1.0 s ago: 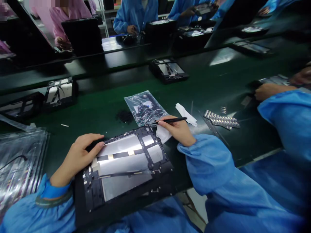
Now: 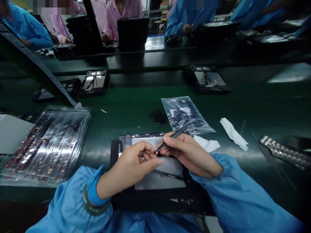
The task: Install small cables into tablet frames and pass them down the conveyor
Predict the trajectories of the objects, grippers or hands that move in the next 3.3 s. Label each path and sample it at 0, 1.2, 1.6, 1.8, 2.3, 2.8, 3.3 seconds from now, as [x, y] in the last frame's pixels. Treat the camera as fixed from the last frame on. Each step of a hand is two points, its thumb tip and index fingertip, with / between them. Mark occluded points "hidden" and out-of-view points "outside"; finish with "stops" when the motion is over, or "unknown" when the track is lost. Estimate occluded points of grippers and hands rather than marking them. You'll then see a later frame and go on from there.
black tweezers: [173, 137] hidden hidden hidden hidden [179, 162] [166, 139]
small black flex cable: hidden hidden hidden hidden [128, 140] [126, 152] [143, 144]
left hand: [163, 161]/[156, 156] [56, 155]/[57, 153] [55, 147]/[55, 140] [55, 140]/[60, 138] [126, 154]/[130, 149] [132, 150]/[139, 148] [138, 152]/[140, 149]

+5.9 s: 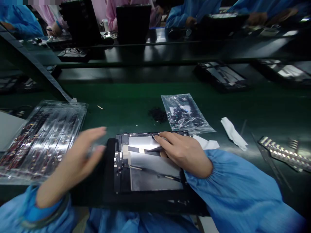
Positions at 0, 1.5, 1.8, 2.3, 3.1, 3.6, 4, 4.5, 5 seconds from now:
black tweezers: [158, 149] hidden hidden [218, 157] [208, 167] [212, 167] [224, 181] [204, 109] [212, 120]
tablet frame with screen: [152, 163] [155, 163] [155, 163] [155, 162] [116, 139] [123, 134] [111, 128] [146, 129] [126, 74]
black foam pad: [155, 176] [155, 176] [155, 176] [155, 176] [154, 174] [159, 179] [158, 173] [147, 142] hidden
left hand: [116, 152]/[121, 140] [143, 145]/[155, 139] [143, 145]/[154, 139] [148, 138]/[150, 128] [146, 159]/[142, 169] [141, 155]/[142, 165] [129, 136]/[135, 152] [95, 126]/[85, 111] [129, 140]/[131, 127]
right hand: [164, 142]/[157, 138] [178, 144]/[167, 139] [177, 143]/[167, 138] [203, 149]/[199, 143] [190, 164]/[186, 158] [190, 166]/[187, 159] [198, 173]/[189, 152] [172, 114]/[170, 114] [163, 66]/[163, 70]

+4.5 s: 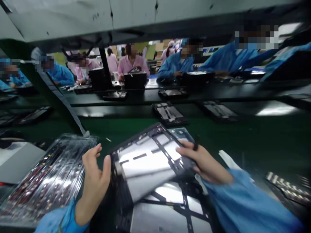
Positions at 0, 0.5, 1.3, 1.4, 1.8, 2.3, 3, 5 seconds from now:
black tweezers: [196, 144] [207, 154] [223, 169] [220, 168] [210, 163] [204, 164] [202, 168] hidden
tablet frame with screen: [150, 161] [90, 121] stops
tablet frame with screen: [168, 210] [168, 210] [162, 214] [165, 217] stops
left hand: [109, 157]/[103, 144] [135, 171]/[136, 157] [162, 176]/[163, 166] [183, 182]/[182, 170] [193, 172]/[186, 161] [193, 171]/[188, 163] [188, 184]/[181, 182] [56, 164]/[53, 164]
right hand: [170, 147]/[170, 147] [160, 109]/[161, 111] [204, 166]/[203, 162] [202, 165]/[201, 161] [196, 162]/[196, 159] [191, 162]/[190, 159] [192, 168]/[191, 170] unknown

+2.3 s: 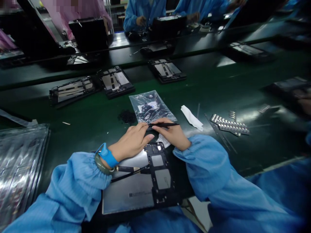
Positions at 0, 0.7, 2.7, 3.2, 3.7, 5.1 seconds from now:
black tweezers: [164, 125] [156, 132] hidden [129, 160] [107, 171] [139, 151]
small black flex cable: hidden hidden outside [72, 167] [103, 157] [119, 150]
left hand: [153, 135]/[151, 128] [145, 150]/[139, 151] outside [70, 160]/[78, 161] [105, 162]/[109, 161] [56, 182]/[62, 182]
right hand: [153, 127]/[152, 124] [146, 135]/[148, 136] unknown

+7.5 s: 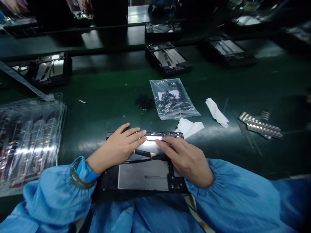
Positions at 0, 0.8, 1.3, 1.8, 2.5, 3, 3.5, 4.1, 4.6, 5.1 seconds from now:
black tweezers: hidden [171, 154] [205, 154] [200, 159] [201, 157] [197, 155] [174, 149] [199, 156] [200, 155] [208, 149]
tablet frame with screen: [145, 162] [147, 162] [142, 151] [132, 139] [119, 123] [118, 126] [119, 123] [120, 123] [119, 123] [154, 182]
black foam pad: [143, 173] [143, 173] [147, 171] [156, 166] [157, 166] [150, 166] [150, 166] [156, 166] [157, 166] [152, 168]
small black flex cable: [153, 138] [157, 139] [152, 126] hidden hidden hidden hidden hidden hidden [147, 137]
left hand: [134, 144]/[146, 139] [134, 144]/[147, 139] [134, 123]/[128, 127] unknown
right hand: [169, 146]/[158, 142] [179, 148]/[169, 138] [192, 147]/[184, 152] [183, 161]/[172, 155] [182, 161]/[172, 155] [175, 145]/[174, 147] [153, 145]/[148, 145] [180, 157]/[184, 157] [180, 158]/[184, 158] [194, 148]/[189, 154]

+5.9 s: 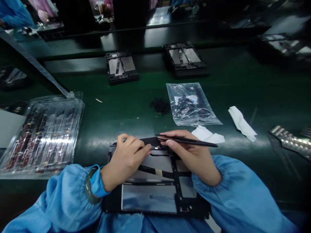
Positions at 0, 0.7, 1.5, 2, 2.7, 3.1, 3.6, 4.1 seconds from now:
black tweezers: [187, 140] [180, 146] [174, 151] [175, 139] [167, 138] [180, 128] [187, 126] [188, 128]
tablet frame with screen: [122, 67] [122, 67] [122, 67] [122, 67] [122, 67] [122, 67] [95, 66] hidden
left hand: [148, 151]/[151, 148] [149, 160]/[149, 156] [148, 164]/[150, 161] [160, 167]/[155, 160] [156, 159]/[156, 161] [106, 81]/[91, 73] [92, 71]/[91, 68] unknown
right hand: [166, 140]/[164, 136] [161, 148]/[160, 143] [157, 153]/[156, 151] [163, 143]/[164, 144] [163, 138]/[163, 142] [171, 127]/[171, 133] [173, 128]/[173, 130] [172, 128]/[172, 130]

